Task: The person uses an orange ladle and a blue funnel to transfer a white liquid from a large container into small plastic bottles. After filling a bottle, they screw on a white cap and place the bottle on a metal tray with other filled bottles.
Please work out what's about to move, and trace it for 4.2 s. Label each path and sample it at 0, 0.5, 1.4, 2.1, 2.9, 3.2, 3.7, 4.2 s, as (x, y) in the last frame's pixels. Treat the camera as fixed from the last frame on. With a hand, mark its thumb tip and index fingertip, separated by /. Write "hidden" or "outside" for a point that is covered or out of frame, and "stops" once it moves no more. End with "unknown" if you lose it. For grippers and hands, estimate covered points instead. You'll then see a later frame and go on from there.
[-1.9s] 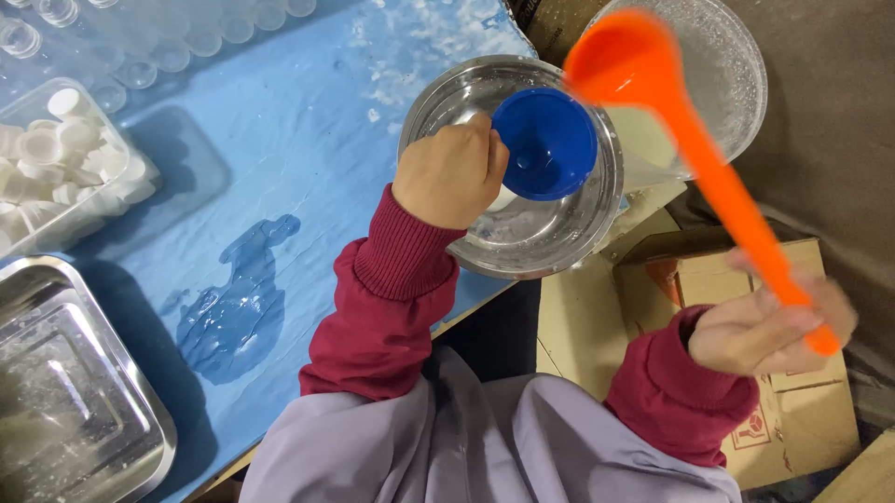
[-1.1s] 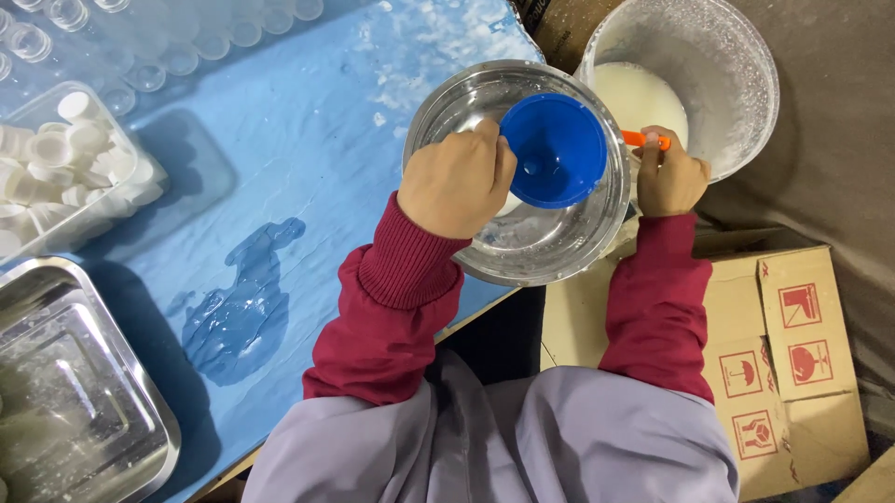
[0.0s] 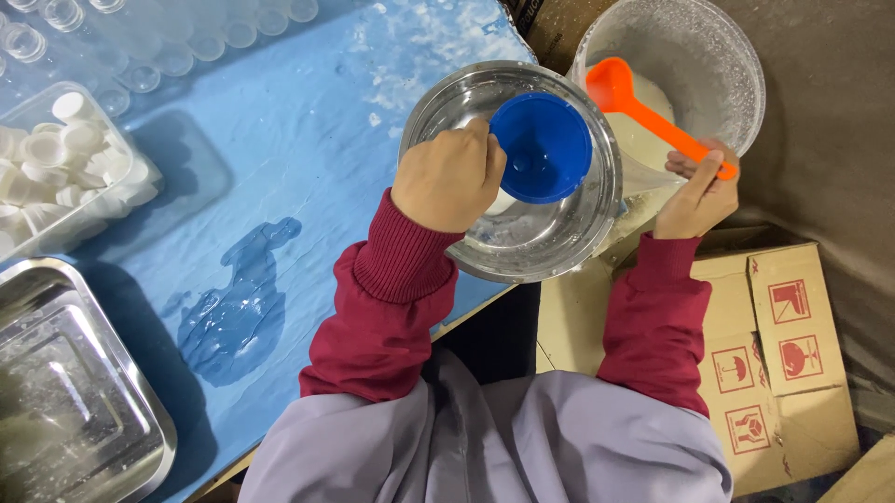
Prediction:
orange ladle: (654, 122) (675, 111) (688, 138) (651, 189) (630, 213) (630, 218) (699, 177) (658, 124)
right hand: (719, 152)/(703, 139) (762, 162)/(735, 146) (842, 231)/(794, 211) (799, 314)/(778, 284) (755, 337)/(730, 302) (754, 334)/(722, 295) (830, 353)/(814, 308) (703, 150)/(690, 138)

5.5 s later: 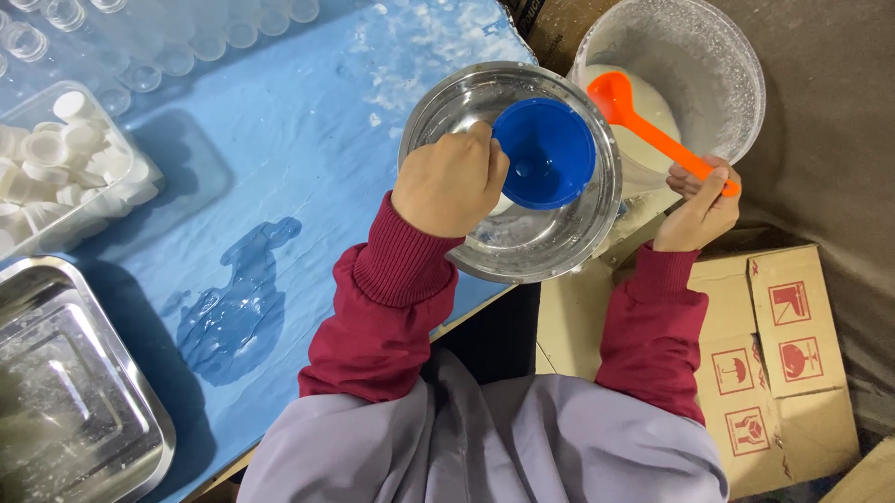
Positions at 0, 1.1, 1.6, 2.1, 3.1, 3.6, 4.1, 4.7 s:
orange ladle: (654, 137) (712, 128) (655, 207) (651, 206) (642, 214) (760, 148) (635, 131) (658, 127)
right hand: (726, 171)/(704, 158) (835, 222)/(795, 190) (812, 283)/(771, 267) (801, 300)/(775, 276) (771, 323)/(757, 297) (865, 279)/(857, 214) (668, 150)/(657, 140) (726, 148)/(705, 137)

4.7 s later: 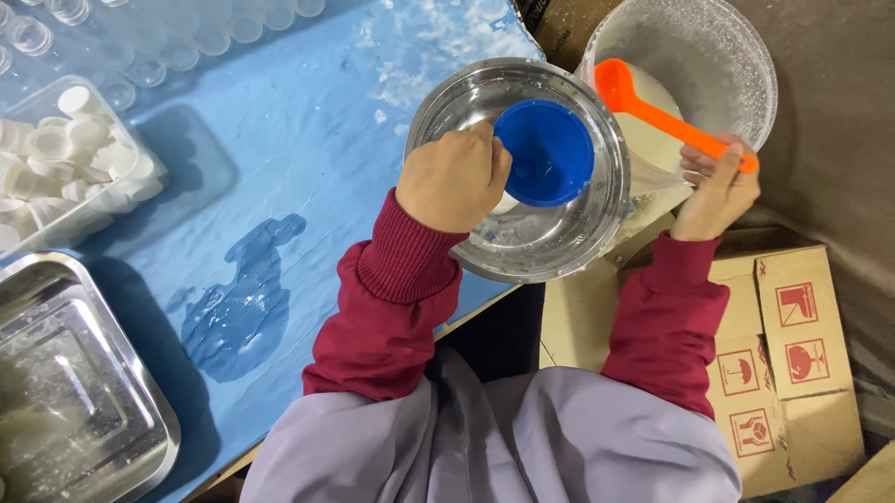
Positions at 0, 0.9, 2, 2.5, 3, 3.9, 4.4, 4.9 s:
orange ladle: (668, 124) (725, 120) (679, 207) (657, 217) (649, 233) (682, 120) (636, 148) (686, 116)
right hand: (738, 146)/(717, 135) (835, 202)/(802, 172) (846, 312)/(807, 281) (790, 338)/(774, 313) (777, 340)/(749, 307) (734, 162)/(724, 143) (656, 143)/(642, 144) (768, 158)/(742, 142)

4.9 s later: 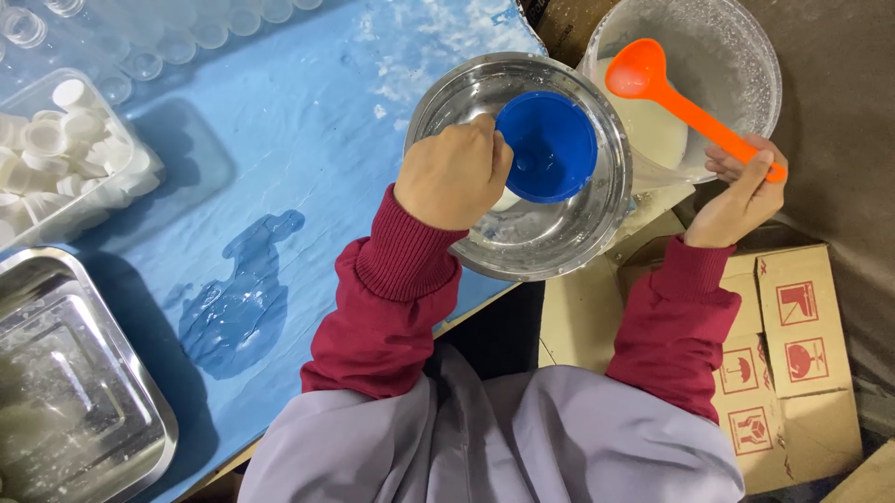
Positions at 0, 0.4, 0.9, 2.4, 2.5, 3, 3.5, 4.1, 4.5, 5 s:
orange ladle: (689, 113) (683, 133) (746, 135) (668, 211) (660, 217) (652, 219) (732, 170) (645, 129) (642, 132) (691, 126)
right hand: (773, 155)/(746, 139) (767, 176)/(739, 162) (876, 226)/(836, 193) (813, 330)/(795, 298) (798, 330)/(775, 297) (780, 326)/(755, 293) (870, 348)/(858, 308) (673, 144)/(666, 138) (685, 138)/(669, 133) (775, 166)/(745, 150)

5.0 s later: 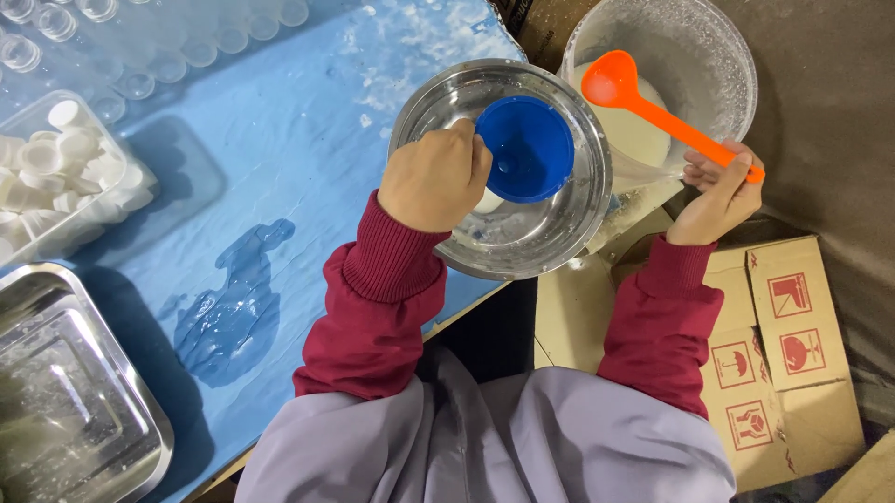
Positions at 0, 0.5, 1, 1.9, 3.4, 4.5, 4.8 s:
orange ladle: (668, 123) (703, 112) (668, 173) (620, 213) (625, 141) (704, 117) (729, 124)
right hand: (750, 158)/(722, 145) (811, 183)/(777, 159) (831, 246)/(789, 230) (739, 325)/(717, 289) (661, 139)/(648, 136) (810, 179)/(785, 156) (864, 218)/(844, 188)

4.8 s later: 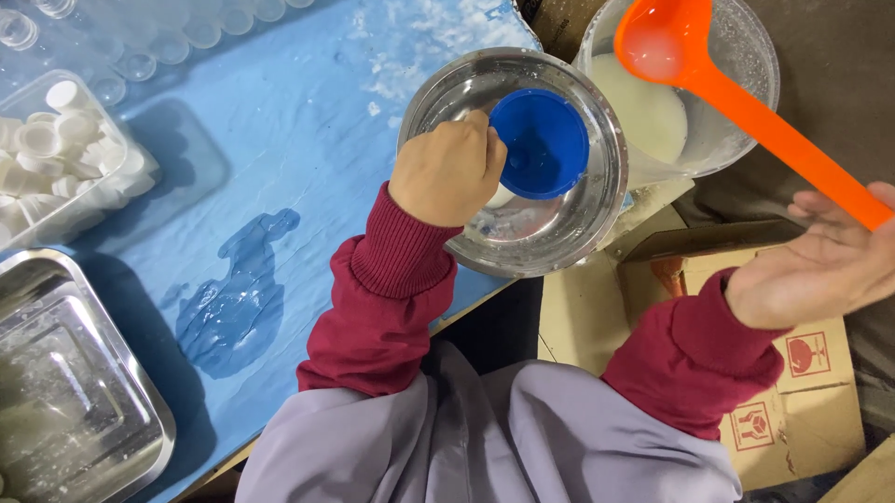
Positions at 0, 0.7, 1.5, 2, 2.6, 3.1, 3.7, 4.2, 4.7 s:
orange ladle: (758, 122) (668, 188) (652, 206) (652, 209) (666, 112) (651, 130) (686, 121) (739, 125) (660, 198)
right hand: outside/(876, 192) (833, 283)/(794, 252) (790, 314)/(772, 286) (792, 339)/(770, 299) (707, 141)/(701, 125) (708, 137)/(687, 132) (772, 165)/(743, 151) (883, 232)/(854, 192) (817, 301)/(783, 274)

